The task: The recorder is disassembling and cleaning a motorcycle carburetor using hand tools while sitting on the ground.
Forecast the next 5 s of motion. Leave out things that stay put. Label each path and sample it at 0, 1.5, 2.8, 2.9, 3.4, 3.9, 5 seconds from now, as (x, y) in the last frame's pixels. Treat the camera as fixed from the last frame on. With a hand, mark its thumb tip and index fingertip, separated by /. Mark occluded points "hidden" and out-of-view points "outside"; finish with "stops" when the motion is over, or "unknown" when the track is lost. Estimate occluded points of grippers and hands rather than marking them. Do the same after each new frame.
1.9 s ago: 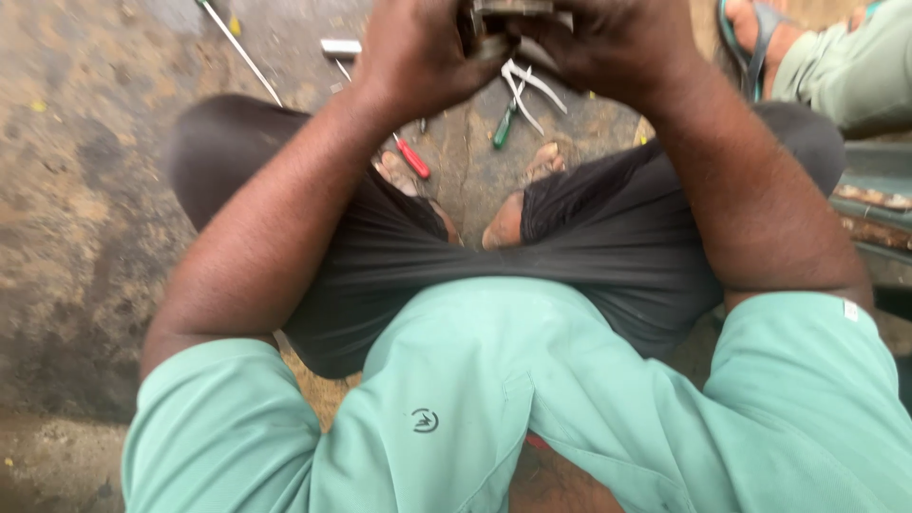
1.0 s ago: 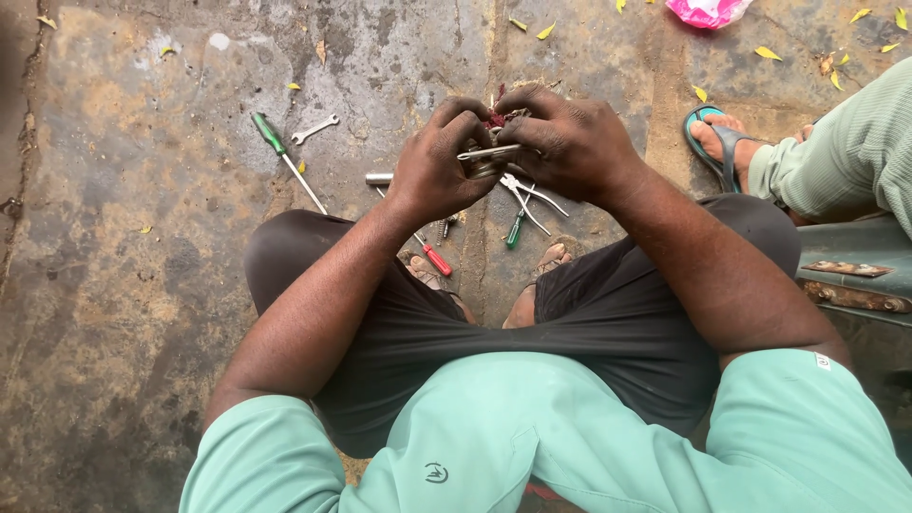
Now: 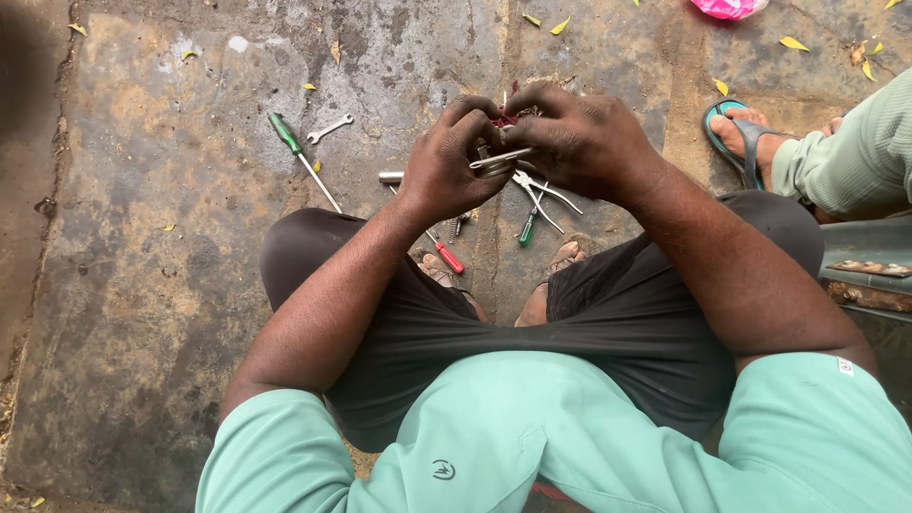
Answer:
metal carburetor body: (490, 144) (472, 103) (458, 129) (456, 129) (459, 138) (462, 144) (358, 207)
screwdriver with thick dark green handle: (527, 151) (653, 57) (576, 87) (574, 89) (582, 89) (580, 84) (471, 197)
left hand: (514, 167)/(492, 143) (487, 122)/(470, 74) (477, 143)/(462, 106) (477, 143)/(462, 108) (476, 145)/(464, 123) (482, 155)/(469, 130) (391, 201)/(380, 191)
right hand: (512, 157)/(510, 127) (654, 35)/(654, 13) (609, 79)/(630, 53) (605, 83)/(625, 57) (616, 78)/(638, 50) (617, 67)/(631, 60) (488, 202)/(478, 187)

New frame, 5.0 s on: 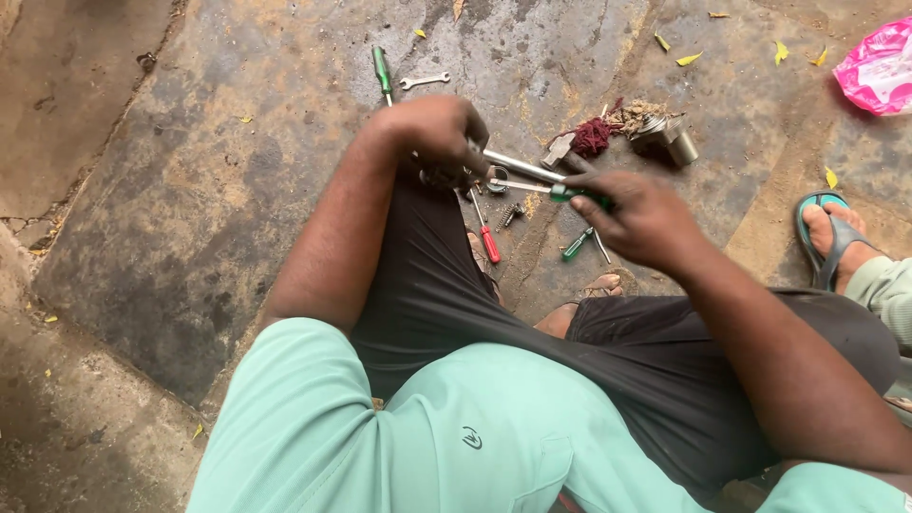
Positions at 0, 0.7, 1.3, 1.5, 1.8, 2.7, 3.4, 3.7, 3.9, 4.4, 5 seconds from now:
metal carburetor body: (446, 164) (450, 160) (453, 155) (449, 154) (446, 158) (601, 89) (624, 150) (608, 138) (596, 141) (603, 159) (585, 138)
screwdriver with thick dark green handle: (560, 191) (544, 209) (553, 198) (544, 189) (534, 200) (669, 93) (721, 133) (697, 141) (692, 144) (728, 144) (711, 148)
left hand: (480, 169)/(471, 156) (468, 165)/(470, 151) (473, 158)/(474, 148) (469, 155)/(474, 133) (467, 155)/(463, 144) (603, 66)/(588, 70) (613, 120)/(637, 135) (599, 104)/(614, 133) (587, 104)/(599, 113) (610, 132)/(605, 135) (580, 103)/(584, 111)
right hand: (577, 201)/(570, 183) (549, 200)/(536, 207) (549, 212)/(552, 197) (543, 200)/(543, 184) (534, 201)/(531, 215) (637, 107)/(641, 100) (679, 119)/(668, 124) (671, 130)/(663, 130) (656, 137)/(663, 141) (685, 132)/(684, 140) (661, 142)/(674, 142)

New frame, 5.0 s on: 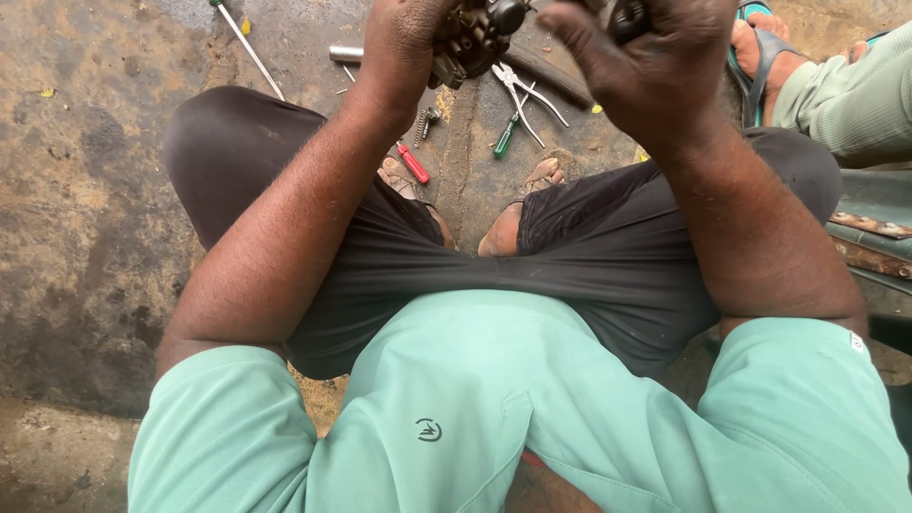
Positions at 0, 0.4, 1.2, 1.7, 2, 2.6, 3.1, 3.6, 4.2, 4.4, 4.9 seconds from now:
metal carburetor body: (473, 36) (488, 27) outside outside outside (460, 8) (434, 4) (465, 25) stops
screwdriver with thick dark green handle: (624, 17) (627, 18) (585, 18) (563, 9) (512, 6) (482, 49) (467, 42) (480, 52) (485, 58) (495, 60) (491, 61)
left hand: outside (484, 9)/(469, 20) outside outside outside outside outside outside outside outside outside
right hand: (560, 25)/(577, 21) (568, 8)/(580, 32) (548, 14)/outside (530, 27)/(530, 4) (531, 29)/(537, 12) (530, 55)/(543, 26) (508, 60)/(524, 36) (521, 67)/(533, 10) (518, 66)/(538, 31) stops

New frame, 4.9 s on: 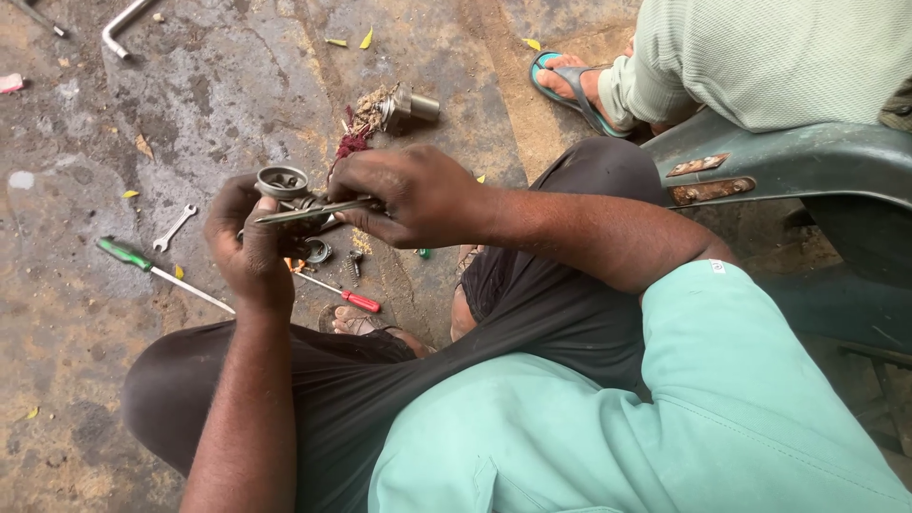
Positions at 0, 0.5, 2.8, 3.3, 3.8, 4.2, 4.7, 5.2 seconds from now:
metal carburetor body: (291, 211) (293, 211) hidden (268, 226) (259, 224) (235, 219) (220, 240) (223, 223)
screwdriver with thick dark green handle: (356, 204) (346, 203) (440, 217) stops
left hand: (271, 200)/(276, 186) (273, 200)/(278, 185) (343, 268)/(337, 250) (232, 221)/(260, 216) (216, 217)/(250, 210) (196, 225)/(228, 212) (176, 245)/(208, 221) (181, 227)/(222, 191)
right hand: (343, 222)/(343, 195) (341, 217)/(342, 195) (374, 236)/(361, 241) (377, 306)/(364, 309) (303, 328)/(305, 324) (280, 333)/(274, 337) (291, 327)/(294, 344) (293, 306)/(301, 323)

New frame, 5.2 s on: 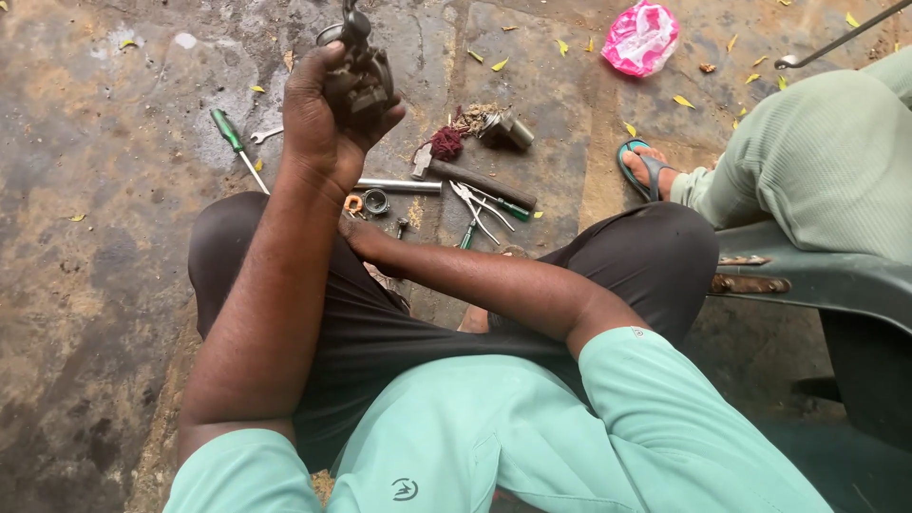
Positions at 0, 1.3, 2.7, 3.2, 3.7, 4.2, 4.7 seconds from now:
metal carburetor body: (356, 74) (423, 141) (420, 135) (408, 125) stops
left hand: (333, 51)/(365, 53) (422, 106)/(432, 119) (425, 115)/(430, 125) (422, 107)/(424, 123) (426, 112)/(416, 110) (422, 111)/(399, 103) (432, 115)/(407, 107)
right hand: (330, 213)/(322, 238) (445, 145)/(457, 126) (443, 146)/(445, 133) (439, 145)/(443, 133) (452, 149)/(450, 136) (436, 140)/(434, 128) (437, 133)/(434, 122)

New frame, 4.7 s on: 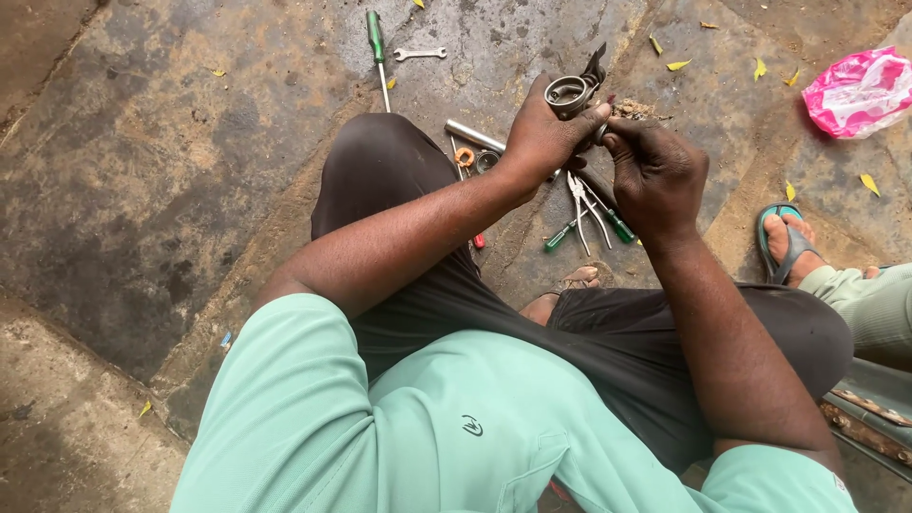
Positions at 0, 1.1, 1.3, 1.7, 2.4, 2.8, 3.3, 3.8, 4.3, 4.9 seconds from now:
metal carburetor body: (574, 114) (583, 100) (585, 102) (591, 105) (588, 119) (592, 123) (576, 103) (581, 105) (585, 113) (579, 120)
metal coil spring: hidden (712, 155) (711, 130) (645, 152) hidden hidden hidden hidden (673, 160) (683, 122)
left hand: (607, 111)/(580, 93) (599, 102)/(576, 79) (599, 105)/(578, 74) (605, 121)/(588, 73) (608, 118)/(589, 94) (610, 124)/(591, 95) (583, 87)/(568, 79) (590, 94)/(575, 86) (592, 80)/(584, 87) (591, 93)/(580, 98)
right hand: (609, 133)/(612, 121) (667, 128)/(683, 121) (781, 89)/(745, 114) (620, 143)/(624, 119) (596, 163)/(602, 146) (589, 154)/(609, 151) (605, 149)/(618, 142) (589, 151)/(596, 133) (631, 124)/(640, 124) (684, 127)/(704, 110)

